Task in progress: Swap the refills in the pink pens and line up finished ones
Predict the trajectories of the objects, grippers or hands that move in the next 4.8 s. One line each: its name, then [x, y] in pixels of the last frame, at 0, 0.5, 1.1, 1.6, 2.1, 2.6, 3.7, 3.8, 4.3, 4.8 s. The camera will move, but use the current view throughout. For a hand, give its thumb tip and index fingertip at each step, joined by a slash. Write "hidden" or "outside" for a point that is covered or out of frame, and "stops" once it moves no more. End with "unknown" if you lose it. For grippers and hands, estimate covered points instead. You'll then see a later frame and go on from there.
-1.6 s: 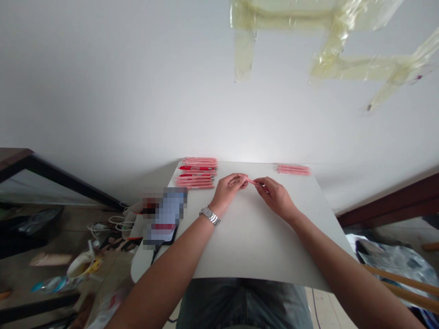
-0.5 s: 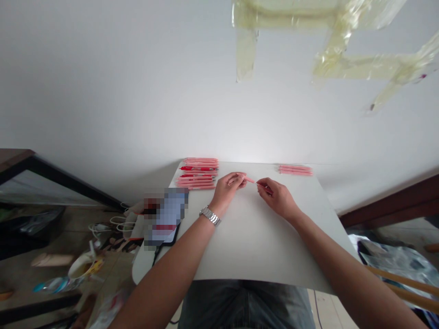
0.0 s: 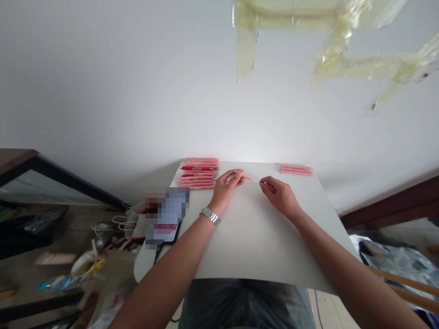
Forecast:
pink pen tip section: [244, 175] [241, 174] [232, 178] [231, 182] hidden hidden hidden hidden hidden hidden
left hand: [242, 173]/[244, 172] [238, 171]/[240, 170] [234, 172]/[236, 172] [236, 180]/[236, 177] [235, 182]/[234, 182] [237, 181]/[234, 177] [236, 183]/[236, 179] [236, 183]/[237, 178] [243, 178]/[245, 174] [249, 179]/[247, 179]

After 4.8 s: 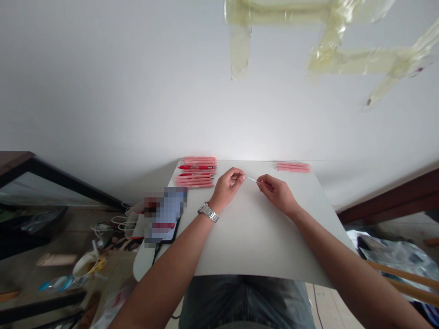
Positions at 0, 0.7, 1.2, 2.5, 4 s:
left hand: [245, 177]/[244, 177] [225, 174]/[230, 171] [224, 175]/[229, 174] [232, 179]/[235, 175] [250, 181]/[251, 179]

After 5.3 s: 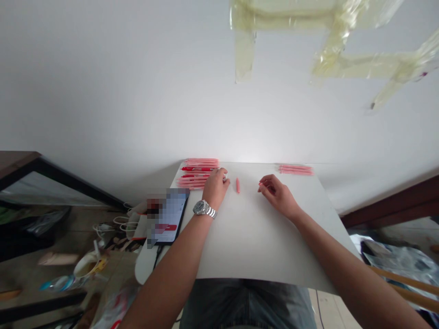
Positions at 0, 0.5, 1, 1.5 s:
left hand: [227, 180]/[229, 175] [226, 179]/[228, 176] [245, 181]/[248, 177] [250, 185]/[251, 183]

